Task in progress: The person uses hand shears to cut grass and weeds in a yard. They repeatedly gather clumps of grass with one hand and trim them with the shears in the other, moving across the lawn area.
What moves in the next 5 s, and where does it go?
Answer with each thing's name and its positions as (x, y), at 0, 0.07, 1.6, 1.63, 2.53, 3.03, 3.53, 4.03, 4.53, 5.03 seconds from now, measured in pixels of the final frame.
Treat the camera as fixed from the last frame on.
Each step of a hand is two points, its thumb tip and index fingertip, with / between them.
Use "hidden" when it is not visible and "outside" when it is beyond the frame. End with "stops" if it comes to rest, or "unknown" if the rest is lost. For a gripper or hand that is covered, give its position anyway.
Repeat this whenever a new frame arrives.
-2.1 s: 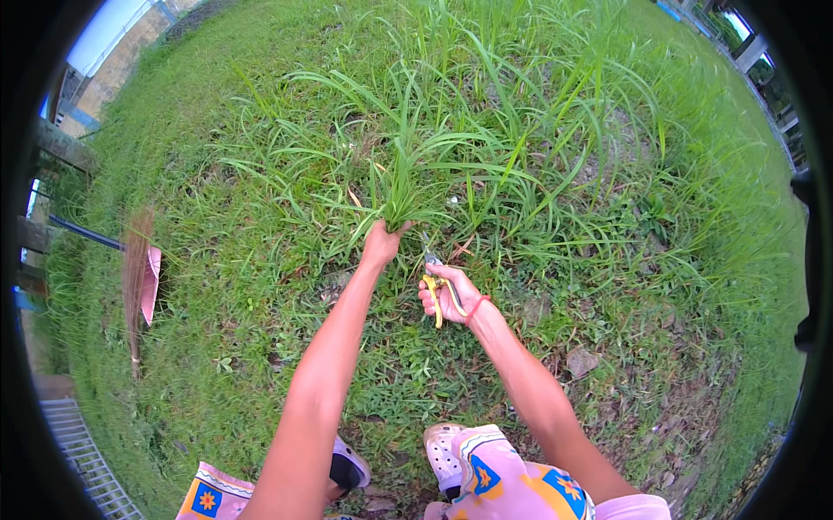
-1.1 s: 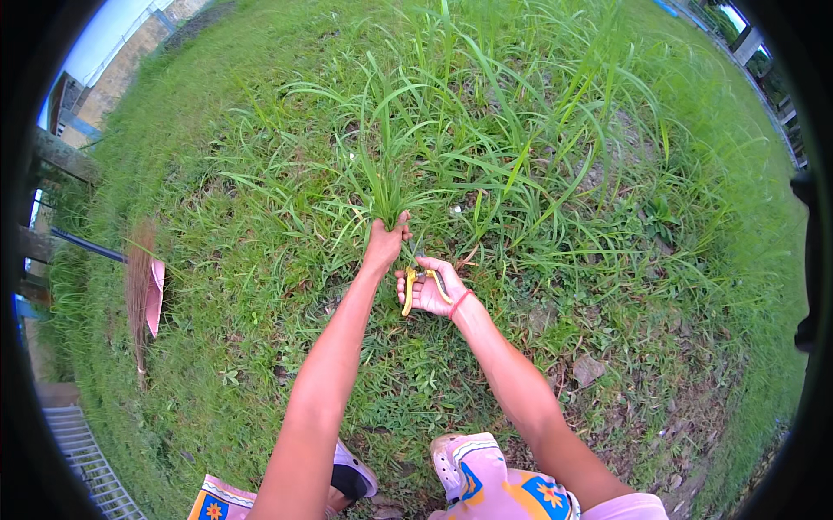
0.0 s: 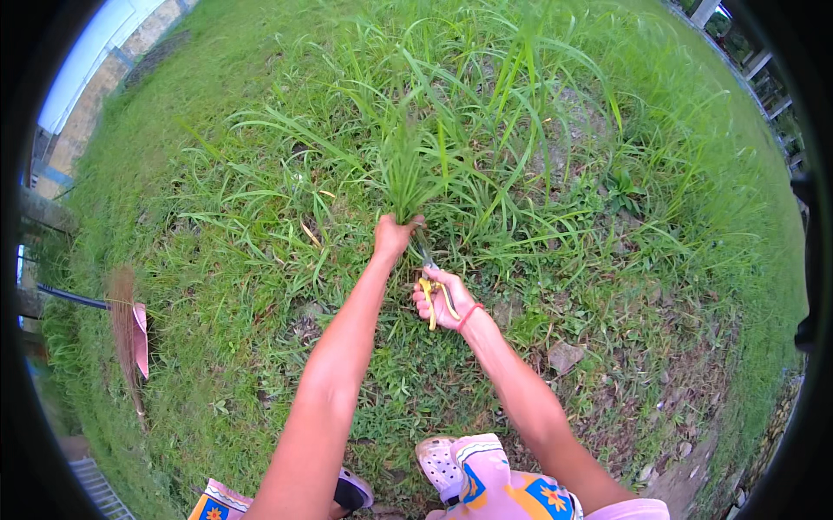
yellow-handled hand shears: (431, 277) (429, 287) (452, 297) (455, 303) (497, 268) (466, 271) (500, 243) (507, 261) (515, 254) (491, 269)
thick bunch of long grass: (404, 182) (396, 181) (460, 206) (457, 202) (454, 177) (457, 172) (493, 189) (464, 187) (481, 174) (393, 205)
left hand: (423, 221)/(418, 220) (417, 218)/(414, 220) (450, 237)/(447, 226) (446, 235)/(445, 225) (466, 218)/(466, 219) (457, 212)/(448, 204) (492, 228)/(484, 215) (474, 227)/(458, 218) (483, 216)/(472, 213) (406, 245)/(395, 244)
right hand: (429, 264)/(416, 281) (429, 274)/(416, 293) (447, 290)/(442, 306) (445, 302)/(444, 318) (498, 283)/(514, 261) (469, 289)/(482, 263) (497, 257)/(514, 234) (508, 280)/(528, 257) (519, 270)/(533, 249) (497, 288)/(516, 262)

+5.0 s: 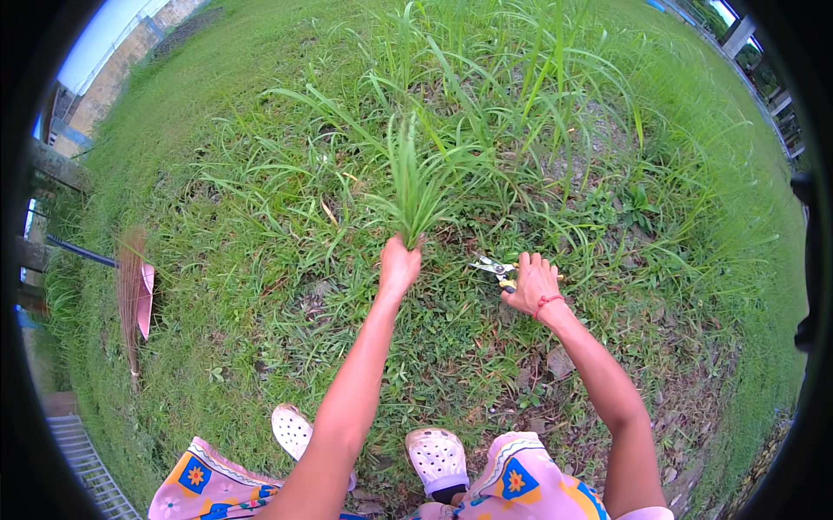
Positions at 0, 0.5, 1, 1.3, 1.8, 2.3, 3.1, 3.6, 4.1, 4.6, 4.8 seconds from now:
yellow-handled hand shears: (501, 272) (387, 242) (386, 241) (358, 235) (450, 255) (408, 247) (382, 247) (363, 260) (350, 255) (325, 270) (317, 277)
thick bunch of long grass: (413, 198) (358, 197) (323, 188) (336, 188) (357, 197) (339, 174) (310, 245) (351, 209) (335, 209) (302, 222) (276, 211)
left hand: (421, 238)/(410, 237) (367, 235)/(345, 216) (339, 216)/(332, 215) (342, 219)/(332, 217) (371, 229)/(361, 220) (354, 208)/(350, 206) (325, 281)/(314, 279) (333, 254)/(329, 236) (321, 259)/(319, 239) (297, 266)/(294, 257) (289, 247)/(289, 245)
right hand: (505, 291)/(525, 267) (391, 258)/(406, 230) (394, 258)/(407, 232) (362, 249)/(372, 226) (450, 275)/(467, 247) (412, 264)/(421, 239) (393, 264)/(393, 231) (367, 271)/(369, 243) (354, 266)/(357, 244) (331, 283)/(331, 256) (323, 285)/(327, 264)

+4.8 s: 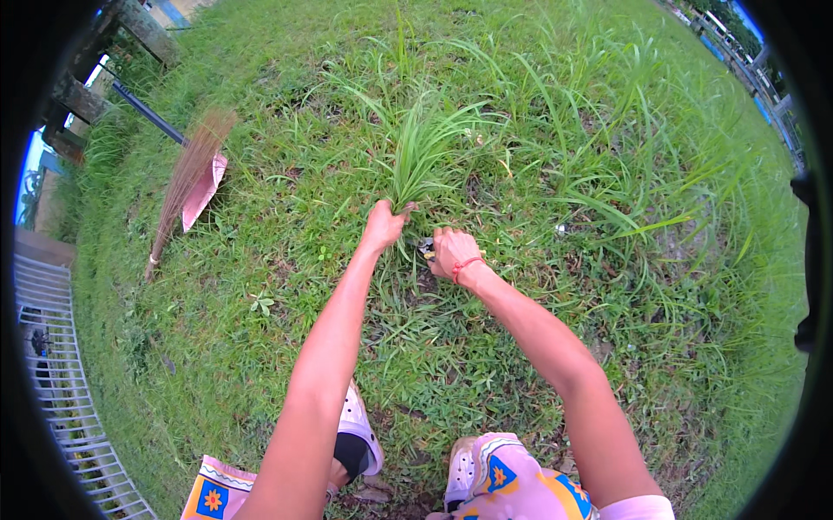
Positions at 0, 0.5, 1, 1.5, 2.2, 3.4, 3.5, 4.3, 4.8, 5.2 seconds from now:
yellow-handled hand shears: (427, 248) (459, 225) (470, 222) (537, 297) (464, 305) (411, 265) (409, 270) (336, 250) (342, 249) (351, 258)
thick bunch of long grass: (413, 162) (445, 157) (427, 130) (516, 237) (447, 231) (416, 202) (427, 218) (339, 198) (308, 171) (309, 163)
left hand: (412, 205)/(409, 203) (440, 195)/(425, 181) (440, 167)/(433, 163) (490, 273)/(487, 253) (410, 283)/(392, 260) (375, 255)/(377, 228) (375, 259)/(384, 231) (309, 242)/(310, 220) (313, 212)/(314, 207) (311, 203)/(306, 194)
right hand: (431, 260)/(443, 240) (454, 239)/(476, 215) (472, 240)/(491, 222) (546, 318)/(551, 283) (479, 323)/(479, 290) (411, 283)/(426, 250) (404, 284)/(416, 257) (337, 269)/(352, 238) (342, 270)/(361, 244) (346, 278)/(370, 258)

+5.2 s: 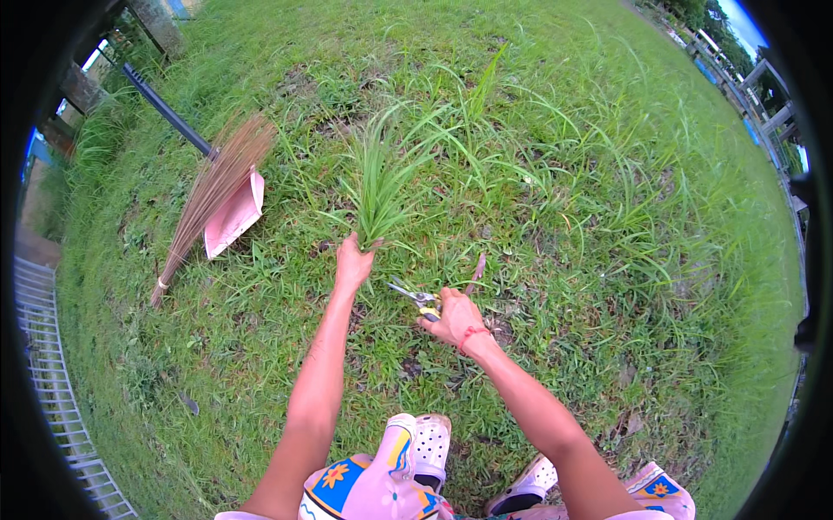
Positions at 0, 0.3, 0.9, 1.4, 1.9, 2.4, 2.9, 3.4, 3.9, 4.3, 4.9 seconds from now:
yellow-handled hand shears: (424, 302) (470, 283) (454, 274) (467, 277) (458, 268) (454, 257) (451, 268) (422, 261) (397, 263) (473, 286) (466, 262)
thick bunch of long grass: (376, 198) (458, 212) (422, 199) (391, 186) (421, 198) (404, 171) (449, 196) (442, 187) (398, 192) (419, 193) (459, 174)
left hand: (379, 242)/(369, 230) (453, 266)/(430, 243) (426, 239)/(413, 233) (397, 230)/(387, 222) (412, 239)/(401, 221) (416, 209)/(408, 202) (416, 244)/(416, 215) (418, 235)/(417, 209) (385, 239)/(375, 221) (423, 237)/(412, 217) (449, 216)/(438, 207)
right hand: (422, 322)/(443, 301) (465, 302)/(491, 278) (453, 291)/(471, 265) (469, 298)/(485, 274) (453, 289)/(478, 270) (455, 271)/(470, 252) (454, 285)/(467, 267) (412, 266)/(424, 253) (399, 278)/(413, 256) (470, 306)/(489, 283) (466, 278)/(485, 261)

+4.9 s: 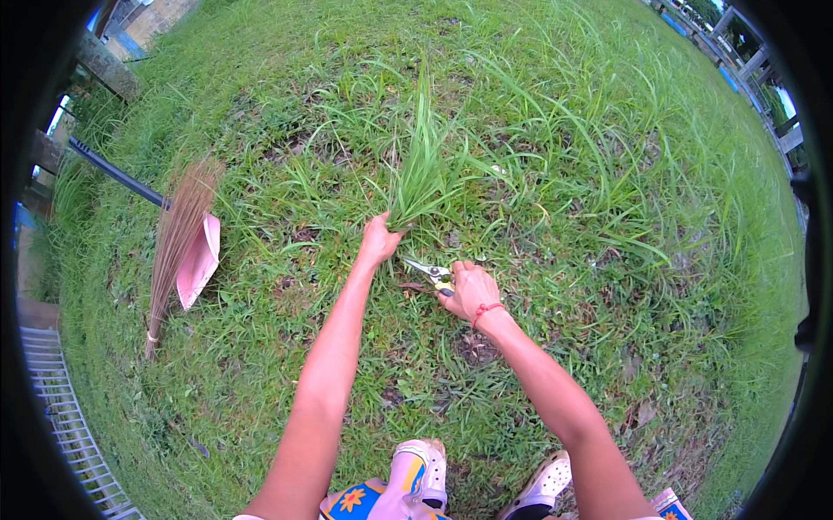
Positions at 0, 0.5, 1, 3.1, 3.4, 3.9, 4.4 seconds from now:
yellow-handled hand shears: (437, 276) (419, 266) (442, 241) (367, 330) (324, 318) (353, 298) (354, 279)
thick bunch of long grass: (416, 178) (390, 157) (454, 179) hidden hidden hidden hidden
left hand: (412, 227)/(400, 218) (402, 202)/(399, 192) (444, 230)/(420, 203) (305, 332)/(307, 326) (278, 291)/(294, 302) (331, 301)/(326, 291) (317, 268)/(299, 256)
right hand: (439, 293)/(458, 271) (420, 285)/(437, 262) (437, 260)/(458, 235) (373, 348)/(379, 314) (331, 334)/(337, 306) (364, 316)/(367, 285) (367, 294)/(367, 264)

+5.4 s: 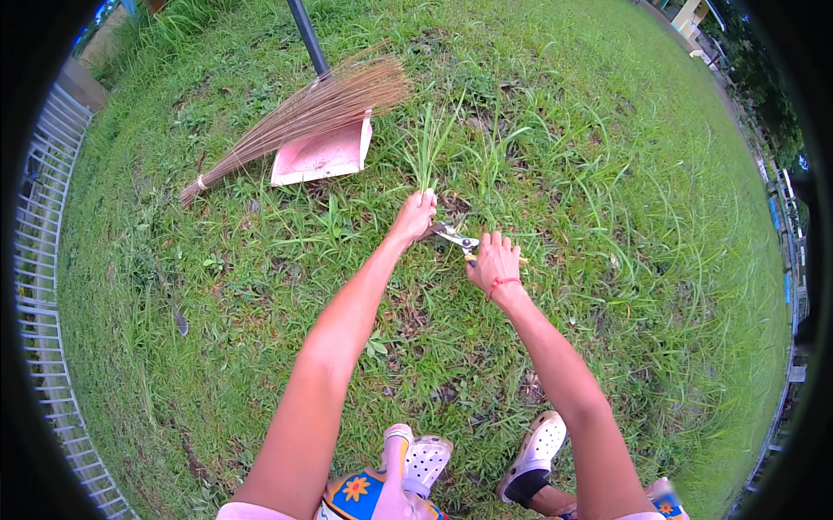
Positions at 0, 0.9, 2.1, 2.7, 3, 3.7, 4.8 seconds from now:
yellow-handled hand shears: (467, 244) (368, 255) (373, 219) (360, 222) (367, 230) (367, 236) (288, 283)
thin bunch of grass blades: (427, 159) (357, 200) (356, 186) (357, 200) (298, 175) (293, 174) (240, 191)
left hand: (431, 190)/(433, 206) (351, 247)/(336, 237) (354, 206)/(341, 198) (334, 233)/(336, 225) (307, 200)/(317, 204) (305, 204)/(315, 214) (254, 217)/(264, 226)
right hand: (469, 266)/(485, 243) (377, 269)/(384, 243) (382, 230)/(388, 204) (364, 239)/(374, 211) (377, 244)/(384, 222) (376, 254)/(381, 225) (280, 281)/(276, 291)

